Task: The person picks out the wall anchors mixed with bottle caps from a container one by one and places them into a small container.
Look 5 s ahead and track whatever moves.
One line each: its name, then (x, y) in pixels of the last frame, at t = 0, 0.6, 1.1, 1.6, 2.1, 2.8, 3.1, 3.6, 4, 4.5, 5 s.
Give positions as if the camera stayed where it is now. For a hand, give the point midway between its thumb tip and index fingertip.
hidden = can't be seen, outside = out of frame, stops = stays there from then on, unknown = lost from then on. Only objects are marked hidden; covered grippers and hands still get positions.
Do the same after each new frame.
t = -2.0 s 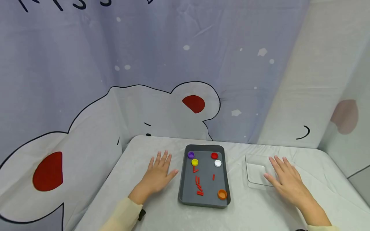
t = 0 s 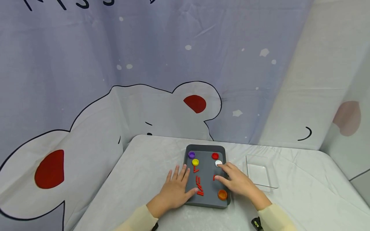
red plastic wall anchor: (214, 178) (214, 178) (214, 178) (214, 177) (215, 177) (222, 167) (231, 165) (248, 164) (255, 165) (253, 174) (253, 174)
right hand: (213, 170) (211, 176) (211, 177) (211, 178) (212, 177) (220, 168) (228, 166) (244, 165) (250, 166) (249, 165) (232, 165)

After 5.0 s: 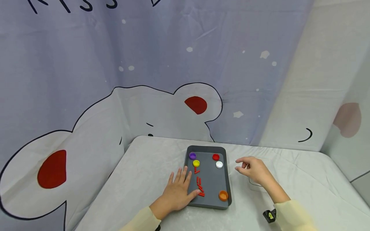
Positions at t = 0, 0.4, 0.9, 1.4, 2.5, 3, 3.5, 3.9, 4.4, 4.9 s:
red plastic wall anchor: (200, 181) (200, 181) (200, 181) (200, 181) (200, 181) (199, 181) (202, 179) (209, 171) (224, 168) (243, 168)
right hand: (233, 165) (219, 167) (207, 172) (200, 177) (197, 181) (197, 180) (200, 178) (207, 173) (222, 169) (240, 168)

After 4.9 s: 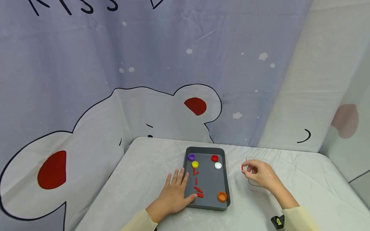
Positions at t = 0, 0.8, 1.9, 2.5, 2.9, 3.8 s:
red plastic wall anchor: (242, 168) (263, 170) hidden (256, 174) stops
right hand: (240, 169) (259, 170) (237, 167) (218, 170) (210, 172) (195, 178)

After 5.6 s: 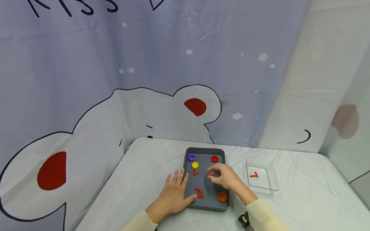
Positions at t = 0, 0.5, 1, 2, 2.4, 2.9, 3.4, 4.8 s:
red plastic wall anchor: (208, 173) (224, 171) (243, 171) (264, 171) (264, 180) stops
right hand: (206, 174) (222, 172) (241, 171) (261, 172) (262, 170) (247, 170) (227, 172) (197, 185)

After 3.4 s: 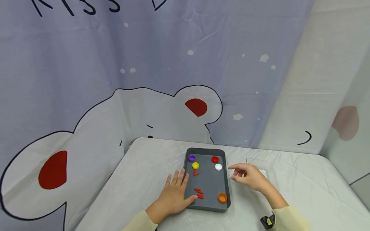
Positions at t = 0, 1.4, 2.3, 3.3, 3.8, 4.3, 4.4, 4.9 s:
red plastic wall anchor: (197, 189) (197, 189) (197, 189) (199, 188) (199, 188) (199, 184) (200, 182) (212, 173)
right hand: (228, 172) (197, 185) (196, 188) (197, 186) (197, 186) (197, 183) (198, 182) (210, 173)

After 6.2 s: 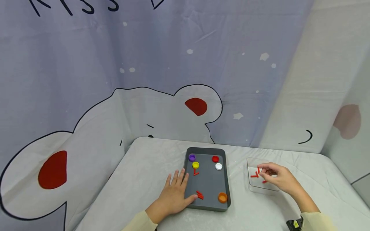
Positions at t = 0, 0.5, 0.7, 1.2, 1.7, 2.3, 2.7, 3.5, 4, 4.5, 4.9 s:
red plastic wall anchor: (258, 171) (254, 181) stops
red plastic wall anchor: (199, 193) (199, 193) (199, 193) (199, 193) (199, 193) (199, 193) (199, 193) (200, 193) (200, 192) (201, 191) (204, 182)
right hand: (256, 170) (255, 169) (246, 169) (221, 172) (206, 178) (198, 187) (198, 191) (198, 192) (198, 192) (199, 189) (202, 181)

